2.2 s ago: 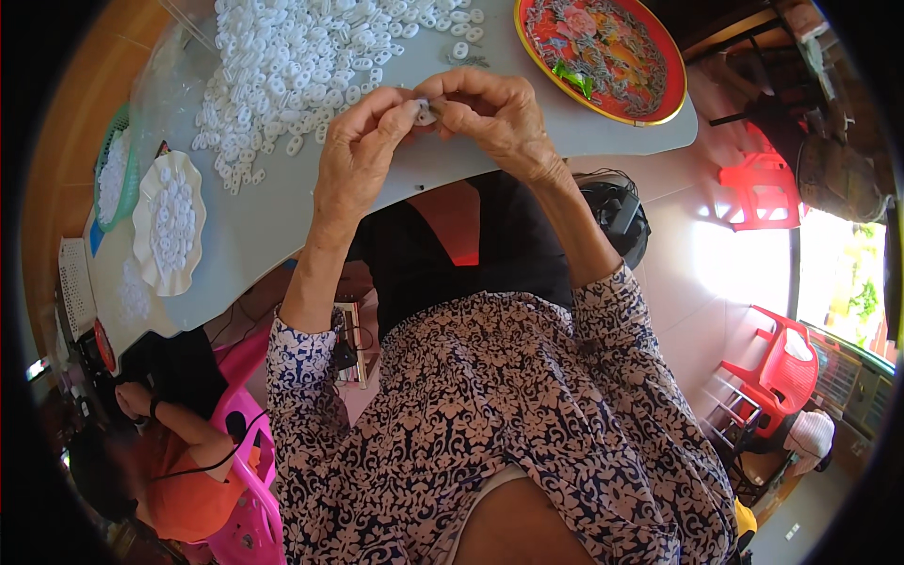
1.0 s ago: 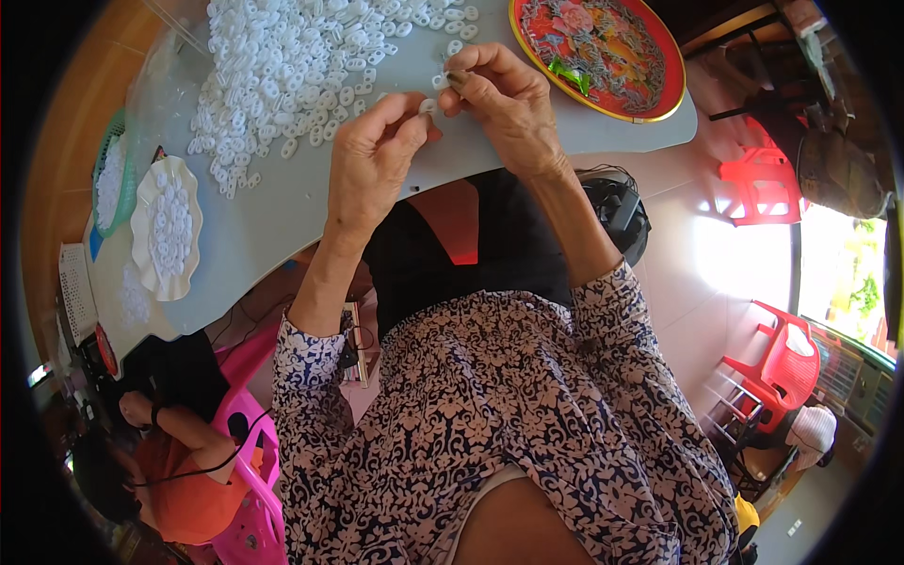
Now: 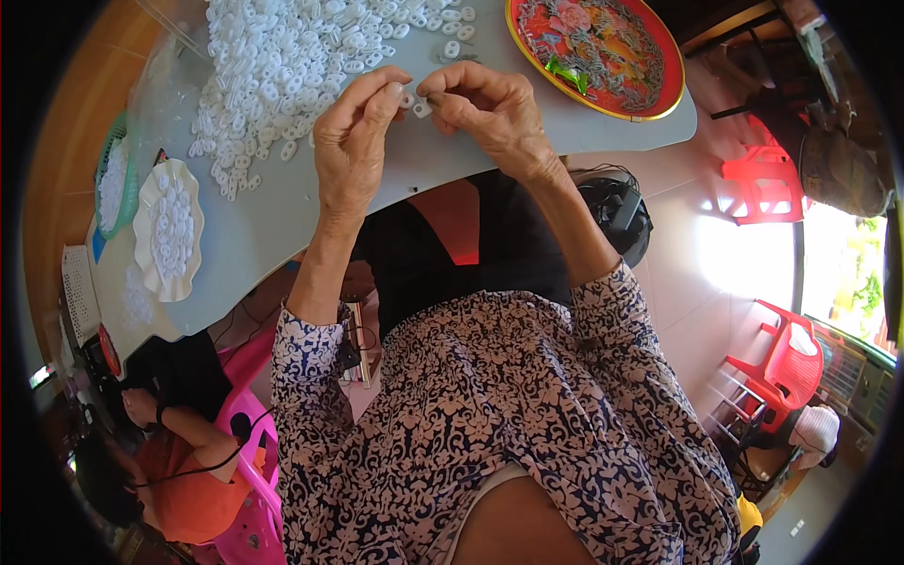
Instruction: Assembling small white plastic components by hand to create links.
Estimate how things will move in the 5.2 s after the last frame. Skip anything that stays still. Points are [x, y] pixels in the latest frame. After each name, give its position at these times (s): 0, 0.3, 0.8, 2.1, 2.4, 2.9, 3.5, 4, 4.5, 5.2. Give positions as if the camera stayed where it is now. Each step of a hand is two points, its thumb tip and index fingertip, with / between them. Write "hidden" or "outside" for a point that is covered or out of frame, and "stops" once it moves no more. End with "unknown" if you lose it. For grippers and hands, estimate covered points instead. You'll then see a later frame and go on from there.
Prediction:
white oval plastic link piece: [405, 99] [405, 96] [409, 102] [407, 99] [411, 95] [415, 91] [419, 90] [415, 89] [426, 100] [426, 95]
left hand: [395, 89]/[401, 79] [387, 84]/[398, 71] [397, 81]/[413, 80] [411, 79]/[420, 81] [412, 75]/[422, 71] [393, 78]/[407, 88] [405, 81]/[403, 96] [399, 82]/[395, 105] [410, 91]/[407, 115] [407, 87]/[412, 113]
right hand: [438, 101]/[424, 92] [439, 98]/[426, 93] [436, 101]/[425, 97] [435, 100]/[437, 93] [438, 95]/[440, 88] [443, 90]/[444, 84] [439, 93]/[437, 83] [419, 112]/[415, 79] [423, 113]/[430, 100] [446, 93]/[425, 91]

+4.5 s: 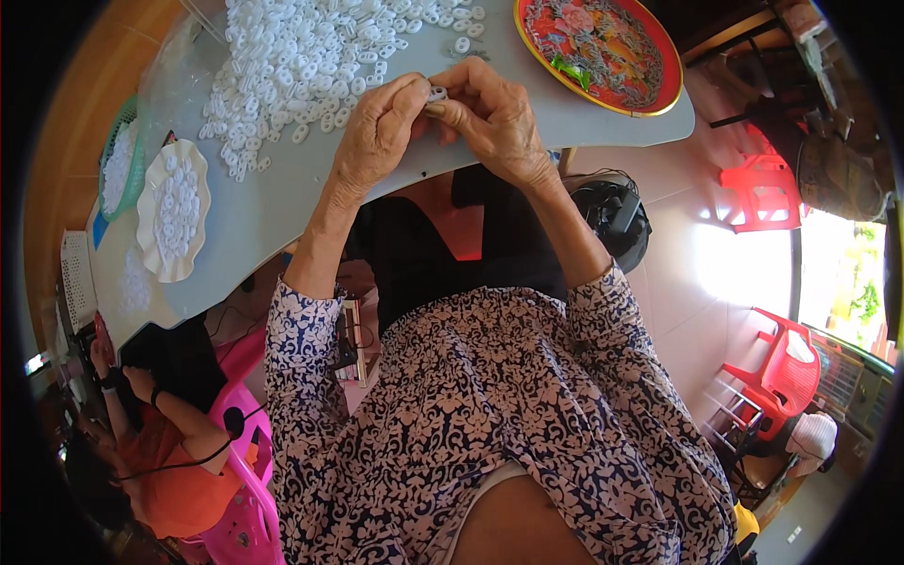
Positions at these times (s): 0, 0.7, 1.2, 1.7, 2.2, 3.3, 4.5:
left hand: [421, 82]/[416, 106] [418, 78]/[421, 104] [430, 87]/[427, 101] [400, 117]/[402, 137] [399, 113]/[399, 134] [388, 103]/[390, 129] [400, 121]/[410, 141]
right hand: [432, 104]/[439, 93] [456, 85]/[435, 83] [457, 86]/[445, 90] outside [440, 8]/[437, 13] [444, 55]/[445, 52] [420, 136]/[427, 121]

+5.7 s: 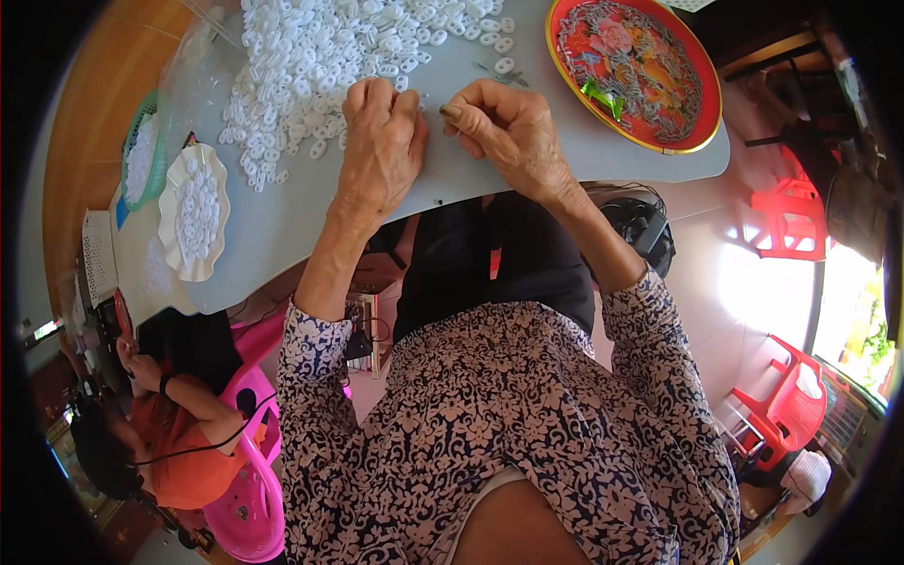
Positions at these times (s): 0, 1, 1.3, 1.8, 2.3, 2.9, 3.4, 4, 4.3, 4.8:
left hand: [416, 120]/[414, 106] [441, 126]/[449, 125] [446, 125]/[450, 133] [439, 116]/[448, 123] [433, 115]/[446, 126] [440, 131]/[445, 143] [453, 127]/[462, 142] [445, 136]/[450, 148] [449, 132]/[452, 138] [412, 123]/[419, 119]
right hand: [449, 109]/[456, 126] [462, 104]/[461, 106] [464, 113]/[457, 106] [468, 103]/[456, 90] [462, 115]/[456, 89] [463, 126]/[459, 104] [467, 115]/[462, 101] [459, 124]/[461, 127] [456, 115]/[461, 122] [456, 127]/[462, 124]

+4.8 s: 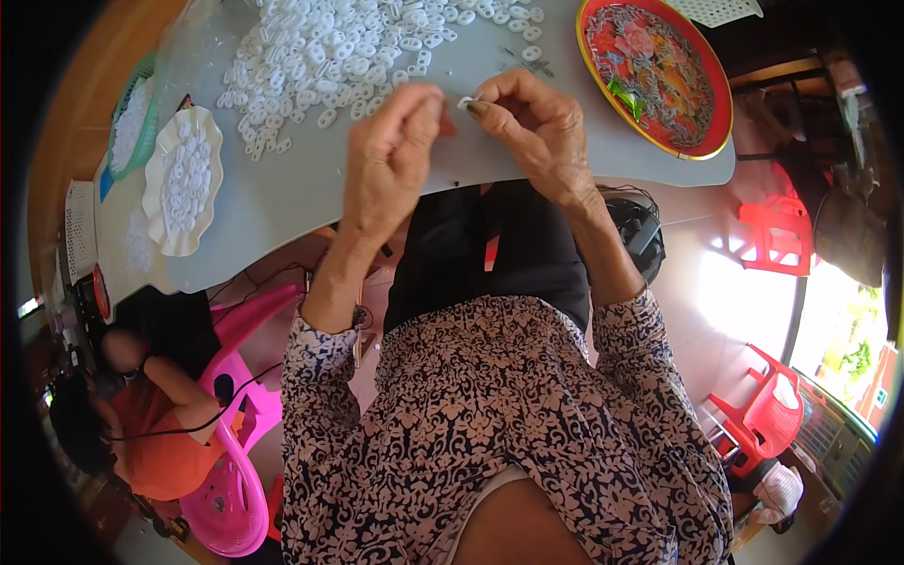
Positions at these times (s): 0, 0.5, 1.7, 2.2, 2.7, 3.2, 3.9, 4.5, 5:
white oval plastic link piece: [466, 103] [490, 104] [472, 105] [480, 97] [475, 96] [477, 96] [478, 94] [472, 98] [471, 100]
left hand: [431, 99]/[437, 96] [360, 69]/[373, 50] [465, 76]/[469, 67] [469, 73]/[475, 61] [458, 65]/[464, 52] [453, 65]/[458, 53] [456, 77]/[463, 77] [461, 71]/[463, 81] [465, 73]/[461, 85]
right hand: [477, 109]/[483, 107] [490, 113]/[497, 111] [474, 114]/[485, 114] [478, 107]/[482, 107] [488, 91]/[483, 98] [490, 90]/[487, 96] [493, 86]/[487, 95] [485, 97]/[484, 107] [487, 92]/[482, 103]

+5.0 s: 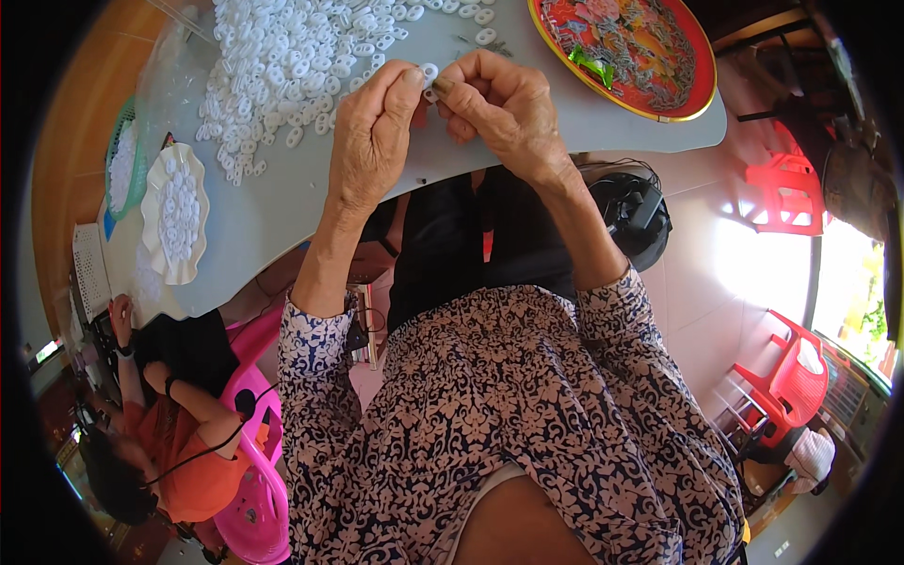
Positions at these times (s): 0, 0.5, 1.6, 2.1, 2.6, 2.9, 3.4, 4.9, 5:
left hand: [416, 70]/[420, 82] [413, 75]/[413, 87] [407, 78]/[405, 103] [412, 66]/[417, 87] [414, 69]/[413, 96] [415, 72]/[415, 102] stops
right hand: [444, 85]/[443, 96] [445, 86]/[444, 97] [424, 115]/[423, 80] [436, 93]/[428, 63] [421, 109]/[428, 72] [423, 107]/[431, 78] [428, 107]/[444, 84] [433, 100]/[429, 75] [437, 97]/[431, 78]

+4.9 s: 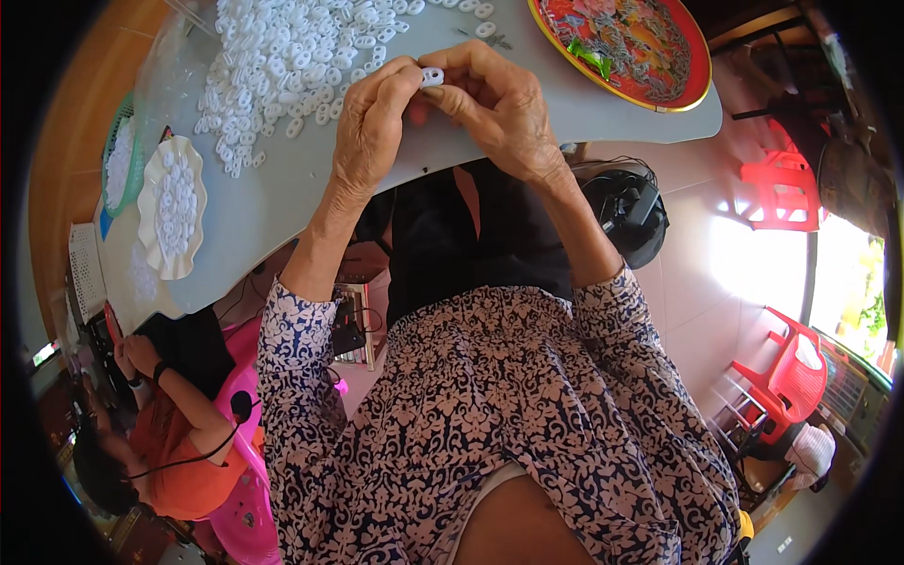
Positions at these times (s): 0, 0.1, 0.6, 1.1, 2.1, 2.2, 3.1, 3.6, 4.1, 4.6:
left hand: [412, 68]/[411, 99] [413, 68]/[412, 99] [413, 71]/[421, 97] [409, 60]/[427, 90] [170, 171]/[172, 180] [173, 175]/[174, 184] [414, 114]/[411, 117] [415, 115]/[413, 121] [411, 114]/[409, 119] [408, 108]/[407, 114]
right hand: [432, 92]/[429, 68] [436, 90]/[431, 70] [436, 85]/[429, 62] [444, 78]/[435, 57] [456, 82]/[446, 68] [456, 83]/[447, 71] [416, 12]/[407, 6] [395, 39]/[388, 32] [405, 18]/[397, 15] [398, 22]/[405, 18]

